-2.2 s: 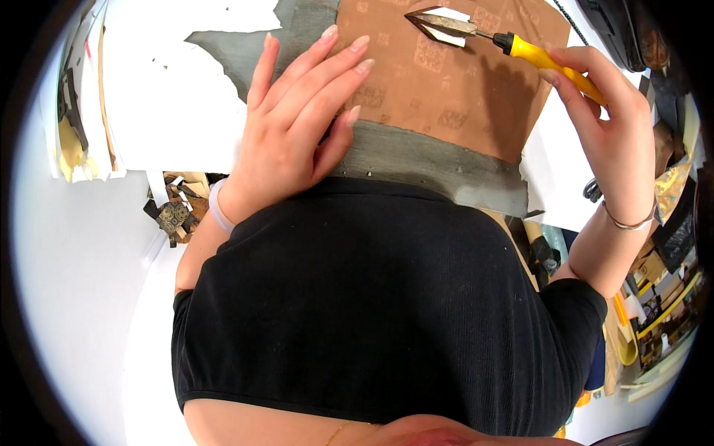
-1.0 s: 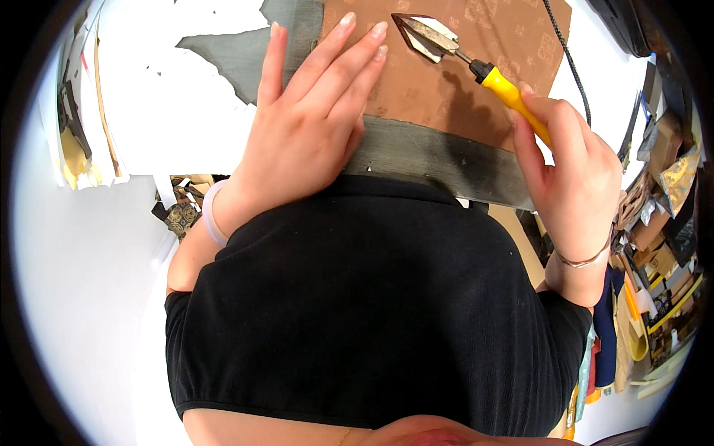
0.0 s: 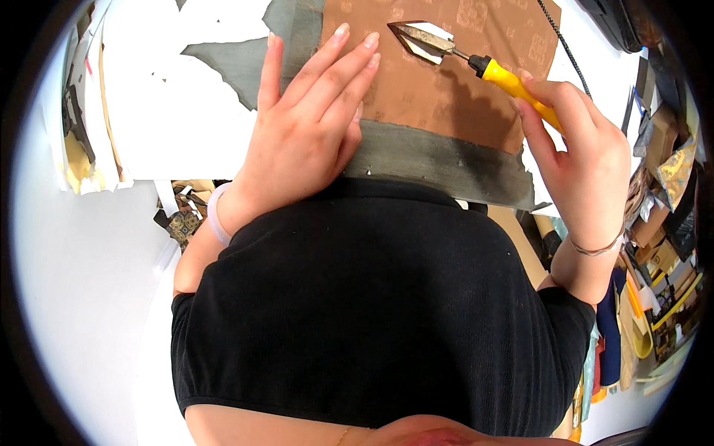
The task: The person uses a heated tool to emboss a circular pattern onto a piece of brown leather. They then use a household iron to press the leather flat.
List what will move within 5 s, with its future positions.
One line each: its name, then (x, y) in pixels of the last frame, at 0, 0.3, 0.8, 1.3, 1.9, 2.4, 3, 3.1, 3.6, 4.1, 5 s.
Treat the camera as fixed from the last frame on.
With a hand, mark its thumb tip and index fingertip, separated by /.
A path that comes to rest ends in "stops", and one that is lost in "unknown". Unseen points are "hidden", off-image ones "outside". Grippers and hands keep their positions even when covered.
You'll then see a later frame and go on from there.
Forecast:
yellow-handled mini iron: (480, 66) (477, 70) (485, 17) (496, 11) (486, 1) (489, 0) (499, 19) (494, 22) (489, 21) (478, 1) (494, 20)
left hand: (335, 108)/(373, 63) (337, 91)/(361, 50) (329, 80)/(363, 38) (329, 87)/(357, 45) (326, 82)/(358, 42) (329, 86)/(357, 46) (328, 82)/(361, 44) stops
right hand: (526, 109)/(535, 91) (520, 117)/(529, 100) (550, 38)/(537, 10) (556, 38)/(542, 12) (551, 24)/(537, 0) (551, 15)/outside (557, 49)/(546, 21) (553, 52)/(542, 25) (549, 46)/(535, 19) (553, 30)/(530, 4) (554, 48)/(542, 20)

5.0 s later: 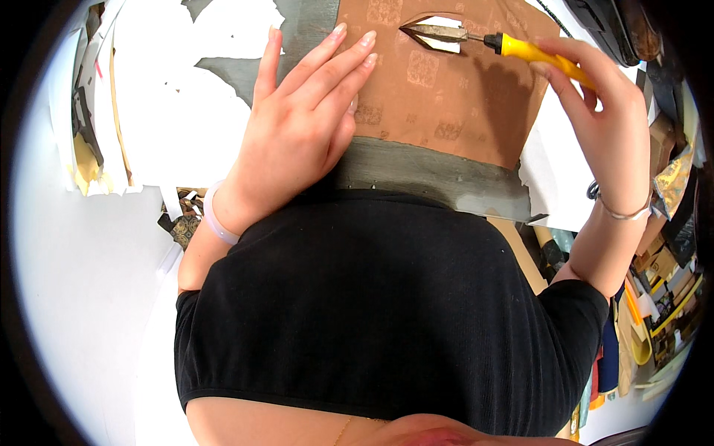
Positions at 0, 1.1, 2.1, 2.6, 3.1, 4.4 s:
yellow-handled mini iron: (494, 42) (489, 71) (548, 31) outside outside outside
brown patterned leather piece: (442, 70) (442, 70) (442, 70) (436, 53) (436, 51) (383, 49)
right hand: (550, 69)/(539, 42) (542, 98)/(536, 70) (586, 69)/(586, 50) (557, 25)/(553, 9) (555, 13)/outside (590, 27)/(588, 7)

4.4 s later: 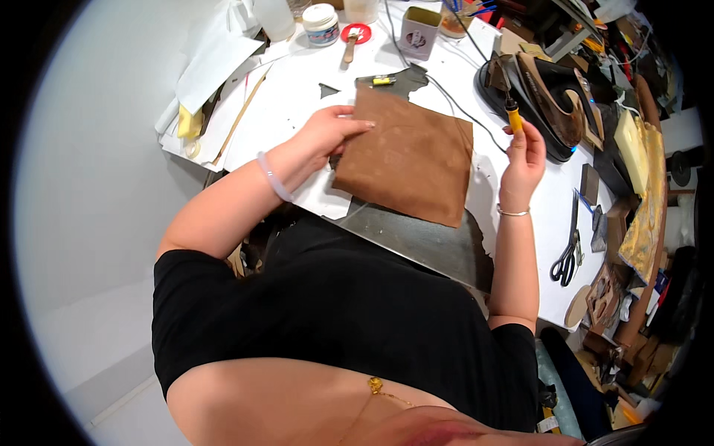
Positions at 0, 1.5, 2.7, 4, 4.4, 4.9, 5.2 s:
yellow-handled mini iron: (511, 106) (376, 138) (391, 136) (400, 146) (401, 148) (398, 155) (389, 150)
brown patterned leather piece: (407, 154) (353, 145) stops
left hand: (370, 124)/(361, 117) (299, 135)/(319, 116) (293, 138)/(318, 128) stops
right hand: (517, 132)/(518, 121) (405, 146)/(394, 129) (415, 140)/(407, 126) (416, 161)/(412, 142) (415, 166)/(413, 147) (405, 176)/(408, 161) (401, 169)/(404, 159)

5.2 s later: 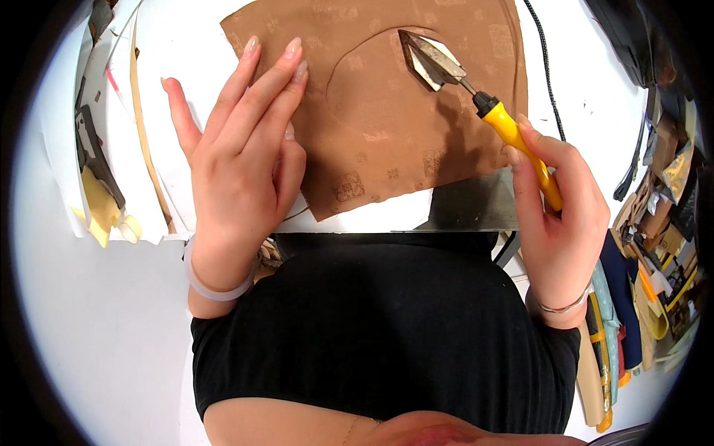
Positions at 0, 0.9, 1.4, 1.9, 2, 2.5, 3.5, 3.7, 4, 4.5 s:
yellow-handled mini iron: (485, 104) (482, 82) (461, 110) (460, 109) (463, 108) (472, 99) (412, 21) (410, 34) (383, 29) (375, 22)
left hand: (262, 131)/(295, 80) (264, 120)/(299, 78) (264, 134)/(299, 85) (284, 130)/(288, 88) (284, 131)/(289, 90) (275, 137)/(289, 89) (289, 139)/(298, 95) (299, 141)/(305, 97) stops
right hand: (521, 155)/(526, 137) (537, 127)/(530, 102) (530, 138)/(514, 108) (529, 129)/(508, 103) (532, 128)/(511, 102) (542, 111)/(517, 87) outside outside outside outside

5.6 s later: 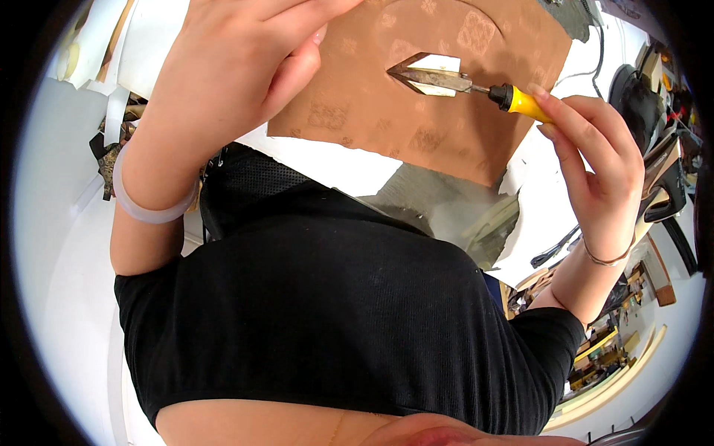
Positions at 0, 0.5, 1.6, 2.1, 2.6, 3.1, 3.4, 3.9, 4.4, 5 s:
yellow-handled mini iron: (502, 96) (508, 107) (532, 109) (505, 97) (528, 104) (597, 61) hidden hidden (488, 15) (448, 23)
left hand: (280, 33)/outside (274, 36)/outside (286, 27)/outside (290, 25)/outside (292, 27)/outside (274, 37)/(330, 7) unknown
right hand: (555, 130)/(544, 96) (561, 136)/(549, 108) (595, 130)/(575, 106) (568, 125)/(555, 94) (594, 124)/(569, 99) (642, 125)/(641, 85) unknown

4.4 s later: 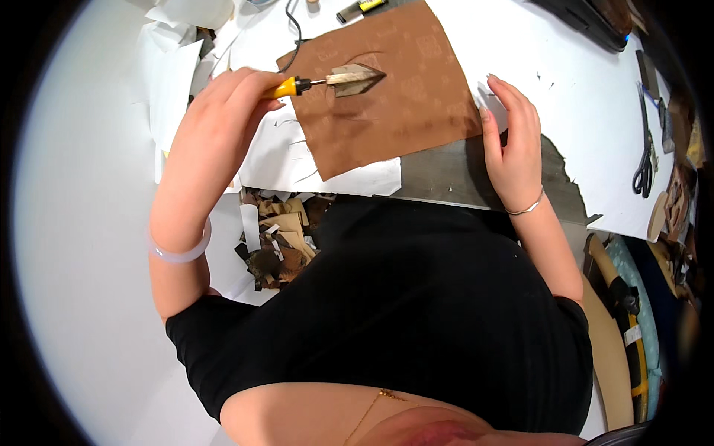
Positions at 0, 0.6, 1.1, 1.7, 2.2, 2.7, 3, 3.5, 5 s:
yellow-handled mini iron: (302, 85) (333, 84) (326, 76) (333, 70) (340, 84) (344, 68) (348, 62) (355, 59) (356, 88)
left hand: (271, 100)/(274, 78) (300, 85)/(319, 68) (292, 83)/(311, 63) (305, 87)/(320, 62) (320, 109)/(325, 83) (312, 84)/(326, 60) (310, 73)/(322, 52) (316, 66)/(330, 46) (327, 101)/(338, 78)

